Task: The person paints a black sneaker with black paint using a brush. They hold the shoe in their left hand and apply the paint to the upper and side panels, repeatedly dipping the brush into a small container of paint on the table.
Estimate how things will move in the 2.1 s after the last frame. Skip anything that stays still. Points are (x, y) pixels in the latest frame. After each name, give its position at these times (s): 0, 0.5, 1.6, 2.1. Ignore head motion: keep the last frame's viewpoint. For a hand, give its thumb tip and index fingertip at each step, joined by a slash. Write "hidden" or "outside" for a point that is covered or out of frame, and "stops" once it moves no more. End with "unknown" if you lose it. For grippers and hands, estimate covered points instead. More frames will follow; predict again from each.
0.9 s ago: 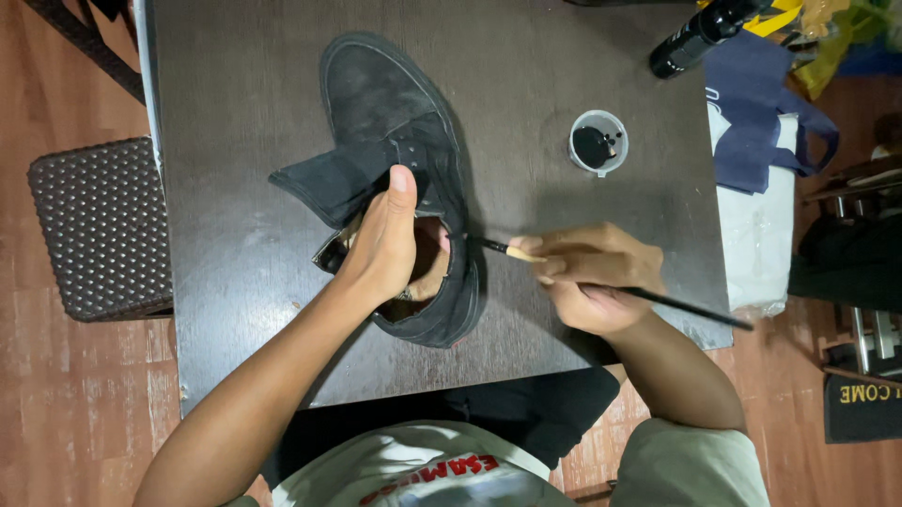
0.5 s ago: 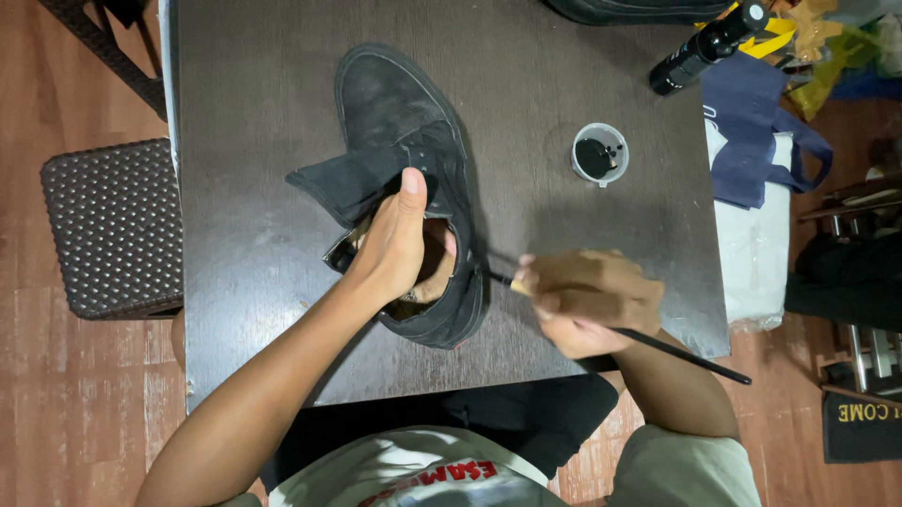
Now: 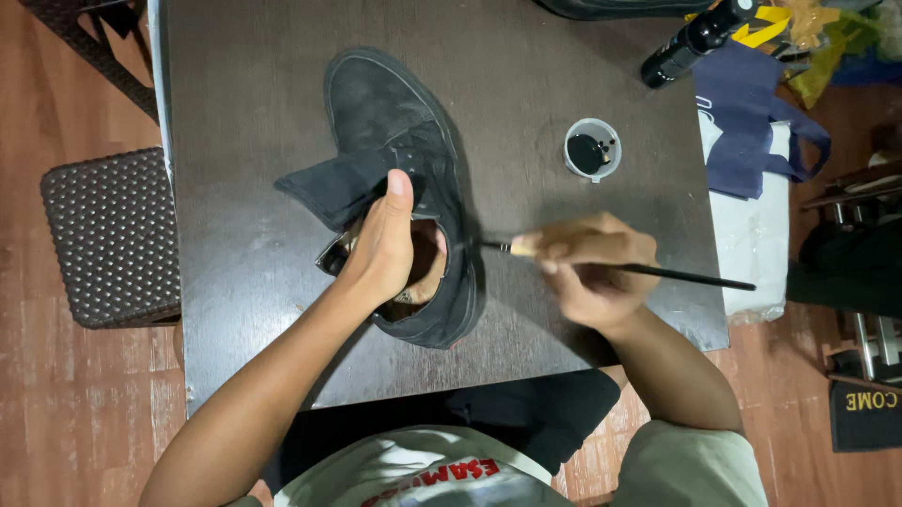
black sneaker: (409, 186) (407, 196) (397, 208) (395, 202)
thin black paintbrush: (613, 265) (586, 342) (735, 139) (703, 131)
left hand: (405, 174)/(452, 240) (397, 158)/(448, 191) (290, 170)/(395, 181) (298, 182)/(371, 170)
right hand: (536, 261)/(545, 268) (506, 338)/(510, 344) (684, 127)/(691, 129) (648, 137)/(653, 138)

